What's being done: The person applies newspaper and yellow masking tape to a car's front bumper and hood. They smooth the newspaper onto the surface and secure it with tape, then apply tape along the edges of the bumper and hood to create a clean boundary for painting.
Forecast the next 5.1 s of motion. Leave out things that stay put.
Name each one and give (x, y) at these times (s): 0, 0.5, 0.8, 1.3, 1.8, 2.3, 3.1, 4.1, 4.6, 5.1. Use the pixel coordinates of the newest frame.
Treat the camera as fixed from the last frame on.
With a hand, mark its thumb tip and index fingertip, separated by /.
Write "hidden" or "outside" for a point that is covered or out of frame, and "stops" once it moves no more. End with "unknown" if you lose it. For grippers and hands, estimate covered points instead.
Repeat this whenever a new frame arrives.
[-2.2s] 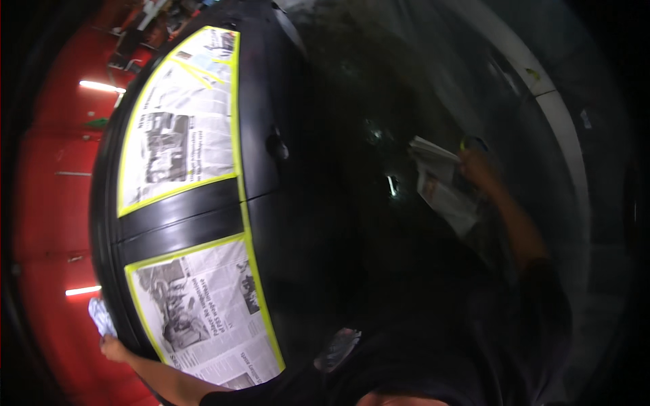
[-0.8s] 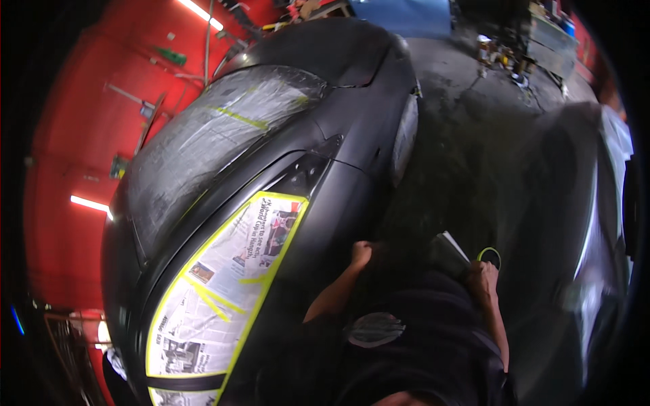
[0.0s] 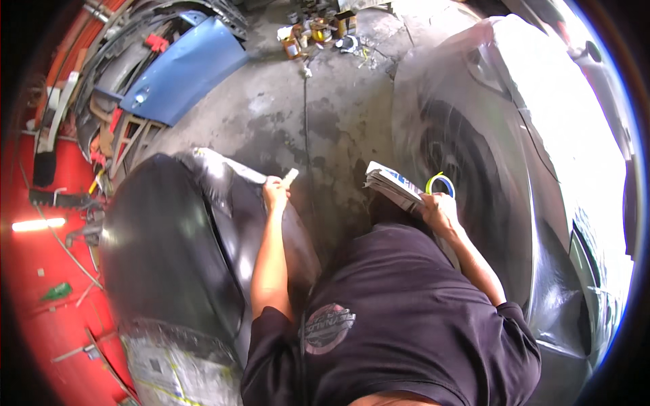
yellow masking tape roll: (440, 188) (408, 69) (410, 42) (395, 6) outside outside (293, 17) (214, 113) (218, 145) (252, 215)
stack of newspaper sheets: (395, 187) (369, 75) (374, 42) (367, 6) outside outside (301, 43) (279, 145) (270, 147) (298, 205)
small pale hand tool: (289, 179) (299, 60) (305, 13) outside hidden hidden hidden hidden hidden hidden
left hand: (286, 184)/(284, 181) (276, 149)/(280, 150) (295, 103)/(295, 105) outside outside (306, 64)/(303, 65) (329, 72)/(325, 81) (309, 162)/(307, 180) (292, 145)/(307, 187) (316, 203)/(313, 217)
right hand: (424, 206)/(423, 204) (395, 83)/(397, 85) (398, 49)/(398, 50) (380, 10)/(379, 11) outside outside (311, 21)/(306, 23) (239, 96)/(234, 94) (237, 121)/(235, 122) (271, 187)/(264, 191)

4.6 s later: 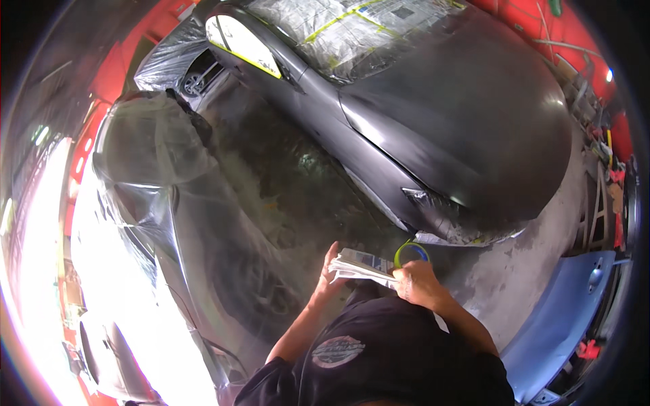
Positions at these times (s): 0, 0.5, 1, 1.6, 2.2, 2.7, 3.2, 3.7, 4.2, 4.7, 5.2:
yellow masking tape roll: (411, 256) (357, 204) (298, 153) (319, 34) (312, 31) (310, 28) (314, 32) (304, 60) (352, 99) (420, 171) (356, 78)
stack of newspaper sheets: (364, 268) (322, 227) (265, 191) (267, 172) (275, 166) (271, 163) (267, 161) (262, 119) (298, 46) (420, 87) (405, 74)
left hand: (349, 275)/(336, 244) (308, 232)/(311, 222) (261, 208)/(260, 203) (255, 172)/(254, 170) (260, 165)/(261, 164) (257, 160)/(258, 161) (255, 159)/(256, 159) (236, 118)/(239, 117) (287, 48)/(295, 46) (409, 66)/(408, 64) (332, 52)/(330, 40)
right hand: (395, 284)/(399, 284) (343, 232)/(353, 228) (285, 172)/(289, 167) (315, 47)/(301, 42) (303, 42)/(303, 39) (301, 38)/(304, 36) (304, 43)/(304, 41) (296, 70)/(296, 68) (397, 118)/(404, 113) (418, 168)/(430, 162) (352, 88)/(364, 75)

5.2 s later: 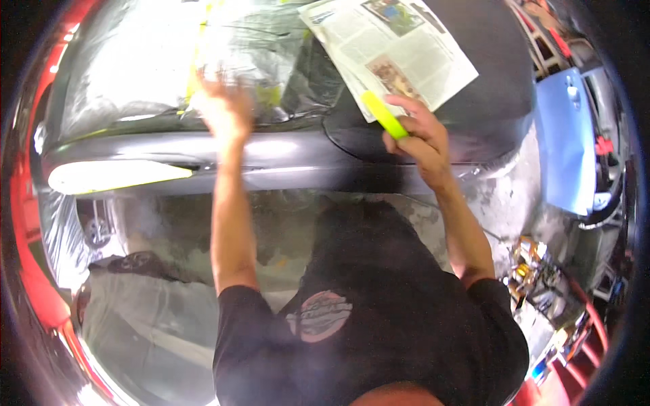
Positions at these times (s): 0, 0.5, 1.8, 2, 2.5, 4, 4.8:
yellow masking tape roll: (385, 115) (265, 127) (215, 149) (212, 148) (208, 157) (160, 146) (139, 132)
long strip of yellow tape: hidden hidden hidden hidden hidden (143, 143) (104, 128)
left hand: (242, 82)/(222, 65) (231, 131)/(240, 121) (135, 119)/(121, 115) (151, 123)/(136, 116) (180, 165)/(194, 151) (137, 144)/(132, 148) (88, 131)/(86, 132)
right hand: (404, 141)/(390, 100) (290, 138)/(265, 115) (232, 158)/(212, 146) (229, 159)/(209, 144) (230, 164)/(205, 156) (173, 155)/(155, 142) (137, 125)/(134, 120)

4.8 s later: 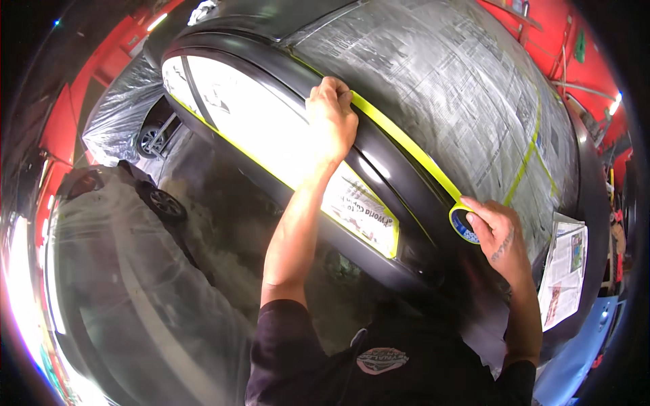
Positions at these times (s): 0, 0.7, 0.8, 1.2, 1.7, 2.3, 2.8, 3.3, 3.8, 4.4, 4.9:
yellow masking tape roll: (468, 223) (433, 159) (429, 150) (425, 124) (411, 130) (409, 131) (410, 130) (492, 232) (499, 237) (505, 244) (497, 263)
long strip of yellow tape: (406, 141) (363, 90) (356, 83) (344, 60) (338, 72) (338, 76) (329, 75) (388, 125) (401, 134) (432, 162) (440, 170)
left hand: (346, 96)/(345, 94) (302, 62)/(298, 51) (295, 56)/(290, 49) (281, 34)/(279, 35) (277, 41)/(277, 41) (278, 44)/(277, 38) (282, 50)/(273, 49) (276, 44)/(267, 41) (353, 118)/(360, 98) (445, 202)/(451, 182) (458, 223)/(461, 200)
right hand: (475, 216)/(469, 201) (434, 147)/(425, 132) (429, 137)/(420, 124) (420, 102)/(410, 91) (413, 116)/(401, 114) (407, 117)/(390, 110) (404, 122)/(403, 120) (497, 225)/(486, 207) (480, 227)/(475, 215) (509, 241)/(502, 229) (496, 254)/(488, 241)

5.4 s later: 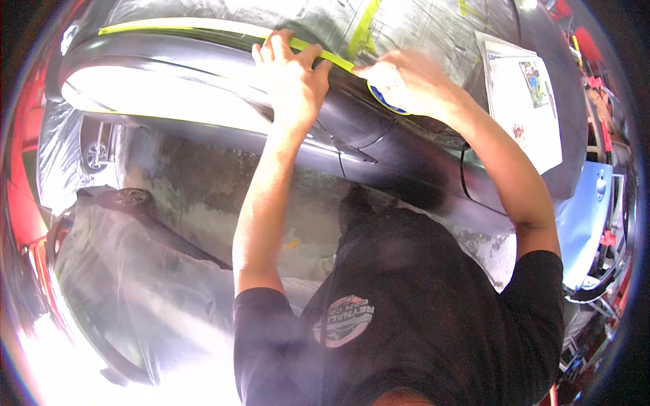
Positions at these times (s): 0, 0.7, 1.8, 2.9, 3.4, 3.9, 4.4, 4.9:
yellow masking tape roll: (390, 96) hidden (424, 166) (451, 173) (469, 179) (472, 188) (470, 185) (470, 139)
long strip of yellow tape: (229, 25) (223, 29) (205, 35) stops
left hand: (329, 64)/(320, 50) (341, 88)/(345, 66) (378, 30)/outside outside outside (438, 8)/outside outside (254, 8)/outside
right hand: (381, 81)/(366, 75) (376, 86)/(376, 86) (424, 165)/(417, 142) (447, 187)/(447, 161) (464, 194)/(468, 169) (468, 205)/(472, 182) (471, 201)/(469, 180) (466, 158)/(462, 138)

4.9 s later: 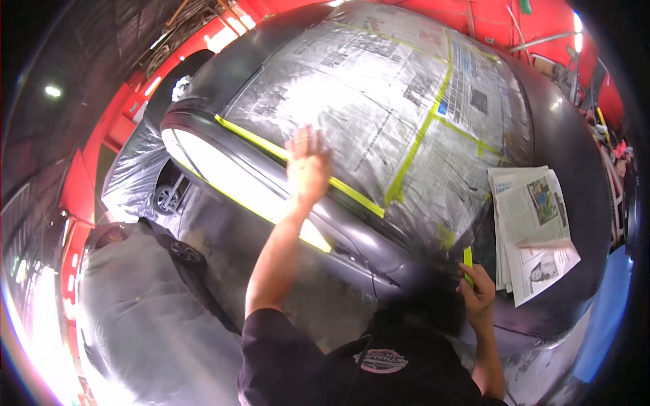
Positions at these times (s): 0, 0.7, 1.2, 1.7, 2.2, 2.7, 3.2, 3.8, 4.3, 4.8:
yellow masking tape roll: (468, 266) (390, 179) (386, 178) (389, 180) (358, 147) (352, 145) (358, 156) (353, 147) (355, 143) (350, 142)
left hand: (331, 155)/(323, 139) (238, 127)/(231, 119) (217, 119)/(214, 115) (226, 115)/(213, 113) (244, 102)/(238, 83) (303, 37)/(311, 29) (311, 33)/(319, 28) (253, 73)/(268, 66) (231, 114)/(222, 105) (228, 118)/(228, 91)
right hand: (464, 281)/(461, 266) (382, 201)/(373, 184) (374, 198)/(368, 181) (378, 201)/(372, 185) (355, 171)/(348, 155) (341, 172)/(337, 152) (338, 177)/(337, 158) (344, 170)/(339, 152) (351, 164)/(345, 149) (346, 165)/(337, 148)

